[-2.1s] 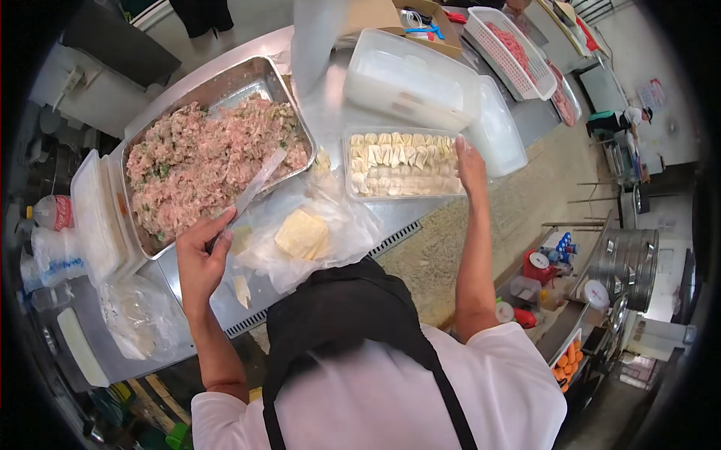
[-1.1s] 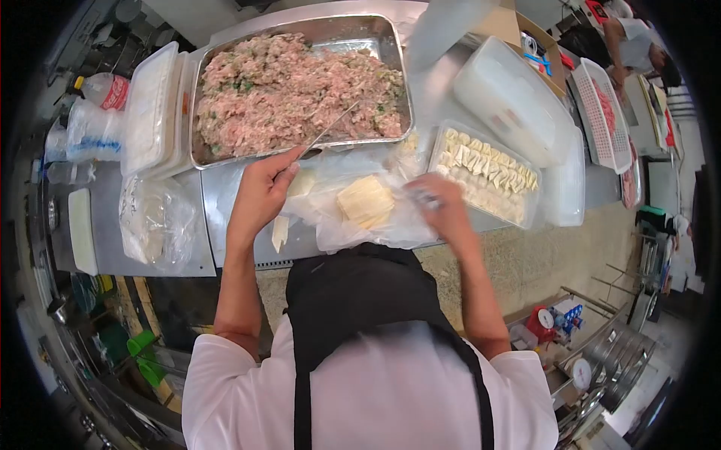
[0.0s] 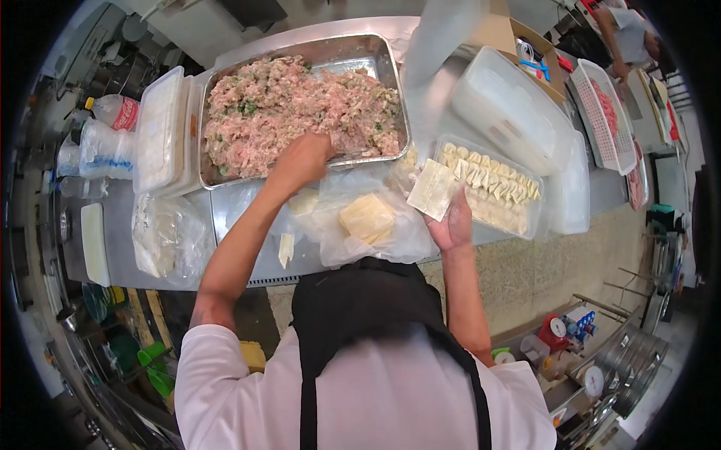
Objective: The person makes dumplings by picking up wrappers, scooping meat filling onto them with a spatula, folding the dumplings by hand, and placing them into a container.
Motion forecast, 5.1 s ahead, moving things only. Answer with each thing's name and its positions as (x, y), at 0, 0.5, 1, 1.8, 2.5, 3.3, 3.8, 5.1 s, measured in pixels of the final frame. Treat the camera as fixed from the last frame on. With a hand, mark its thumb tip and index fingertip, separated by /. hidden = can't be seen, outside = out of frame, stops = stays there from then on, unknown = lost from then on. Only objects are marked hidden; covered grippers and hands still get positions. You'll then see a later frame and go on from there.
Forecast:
flat metal spatula: (341, 155) (336, 145) (347, 156) (379, 174) (381, 192) (383, 163) (360, 163) (311, 147)
square dumpling wrapper: (434, 189) (423, 176) (426, 179) (421, 155) (413, 175) (413, 171) (476, 186) hidden
left hand: (318, 160)/(325, 154) (309, 154)/(323, 145) (324, 164)/(339, 153) (346, 193)/(357, 183) (339, 212)/(354, 200) (410, 191)/(397, 176) (377, 183)/(370, 168) (317, 181)/(309, 171)
right hand: (461, 182)/(434, 164) (443, 169)/(426, 157) (446, 172)/(432, 161) (440, 144)/(420, 131) (406, 181)/(409, 166) (437, 169)/(404, 156) (509, 166)/(491, 183) (512, 192)/(521, 183)

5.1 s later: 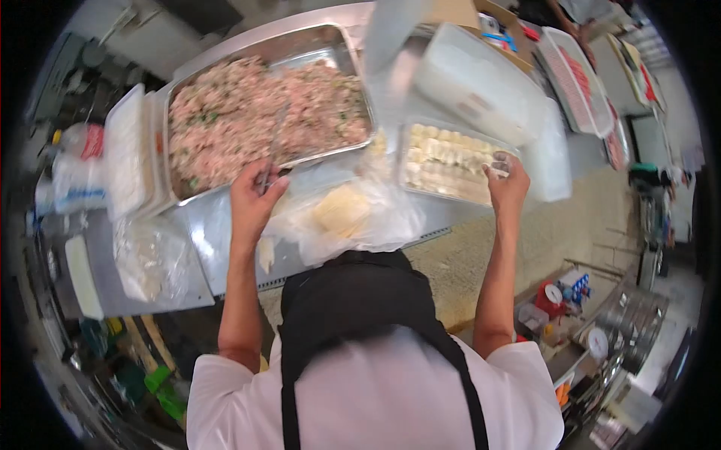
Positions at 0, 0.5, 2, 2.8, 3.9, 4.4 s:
flat metal spatula: (274, 146) (265, 150) (333, 167) (303, 153) (354, 168) (319, 153)
square dumpling wrapper: (341, 210) (331, 206) (362, 164) (395, 161) (383, 151) (444, 160)
left hand: (285, 180)/(276, 171) (256, 181)/(252, 168) (303, 189)/(314, 173) (277, 166)/(290, 153) (318, 199)/(332, 180) (284, 191)/(294, 167)
right hand: (488, 165)/(497, 155) (341, 222)/(339, 214) (386, 151)/(358, 144) (417, 152)/(400, 143) (380, 175)/(383, 144) (429, 151)/(427, 159)

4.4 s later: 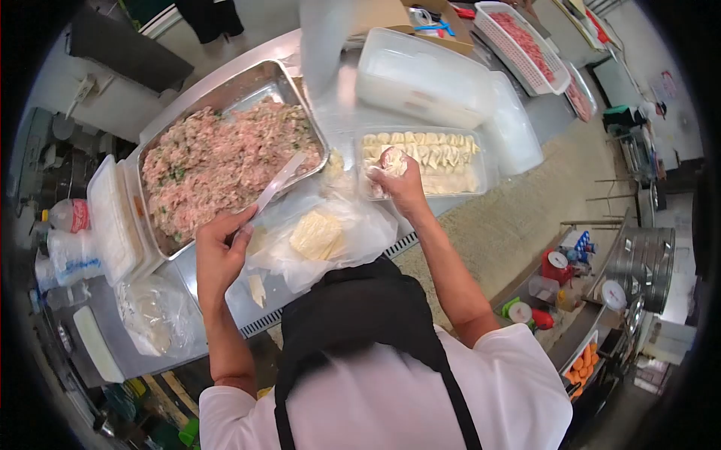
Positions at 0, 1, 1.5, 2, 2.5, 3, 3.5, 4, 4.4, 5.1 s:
flat metal spatula: (273, 188) (280, 192) (280, 197) (271, 218) (250, 230) (232, 239) (237, 193) (254, 195) (249, 188) (305, 178)
square dumpling wrapper: (393, 163) (479, 151) (476, 151) (465, 153) hidden hidden hidden hidden hidden hidden
square dumpling wrapper: (317, 235) (317, 235) (317, 235) (317, 235) (317, 235) (301, 233) (347, 187) (355, 186) (357, 181) (316, 174)
left hand: (250, 230)/(254, 206) (253, 235)/(258, 213) (255, 239)/(259, 216) (255, 255)/(255, 234) (244, 261)/(240, 244) (221, 273)/(221, 253) (220, 205)/(225, 201) (232, 209)/(234, 203) (230, 203)/(239, 193) (283, 216)/(290, 199)
right hand: (375, 159)/(377, 166) (475, 153)/(483, 147) (475, 154)/(478, 143) (466, 158)/(465, 146) (380, 181)/(371, 173) (313, 237)/(313, 230) (371, 167)/(336, 165) (373, 172)/(347, 167) (373, 168)/(351, 161) (339, 154)/(312, 151)

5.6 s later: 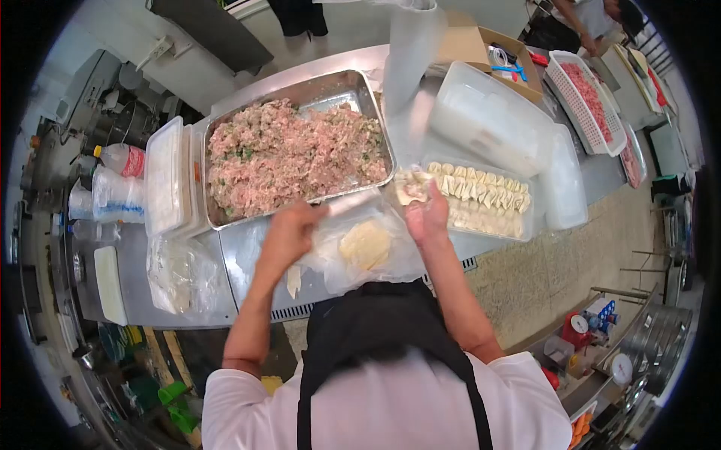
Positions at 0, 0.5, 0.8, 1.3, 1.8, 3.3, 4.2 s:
flat metal spatula: (348, 204) (324, 195) (359, 191) (376, 205) (356, 203) (302, 193) (325, 185)
square dumpling wrapper: (413, 188) (416, 192) (394, 192) (399, 182) (414, 202) hidden hidden
square dumpling wrapper: (365, 244) (365, 244) (365, 244) (365, 244) (365, 244) (351, 242) (378, 229)
left hand: (307, 226)/(328, 210) (296, 200)/(303, 196) (322, 212)/(340, 199) (347, 228)/(359, 217) (320, 237)/(333, 220) (283, 229)/(287, 212) (302, 195)/(306, 192)
right hand: (433, 178)/(415, 167) (436, 181)/(419, 172) (417, 179)/(394, 169) (415, 176)/(396, 164) (403, 203)/(405, 199) (363, 253)/(361, 249) (389, 223)/(386, 222)

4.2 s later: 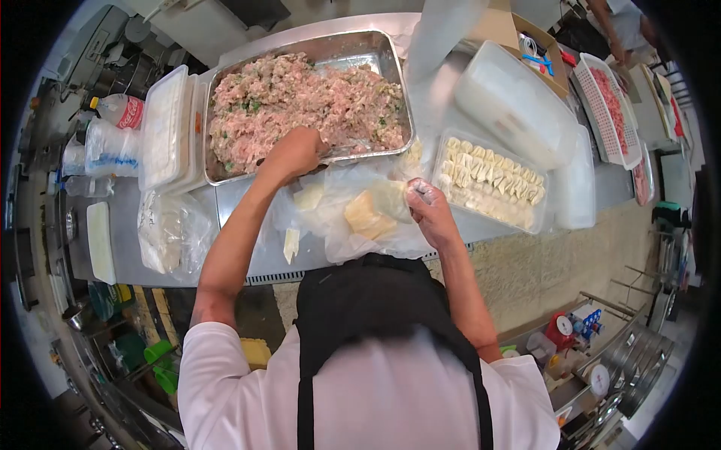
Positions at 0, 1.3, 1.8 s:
flat metal spatula: (337, 146) (342, 147) (353, 146)
square dumpling wrapper: (391, 199) (436, 167) (433, 169)
left hand: (311, 154)/(315, 151) (318, 151)/(332, 142) (318, 158)/(339, 142)
right hand: (403, 195)/(399, 193) (461, 159)/(446, 146) (458, 162)/(440, 151)

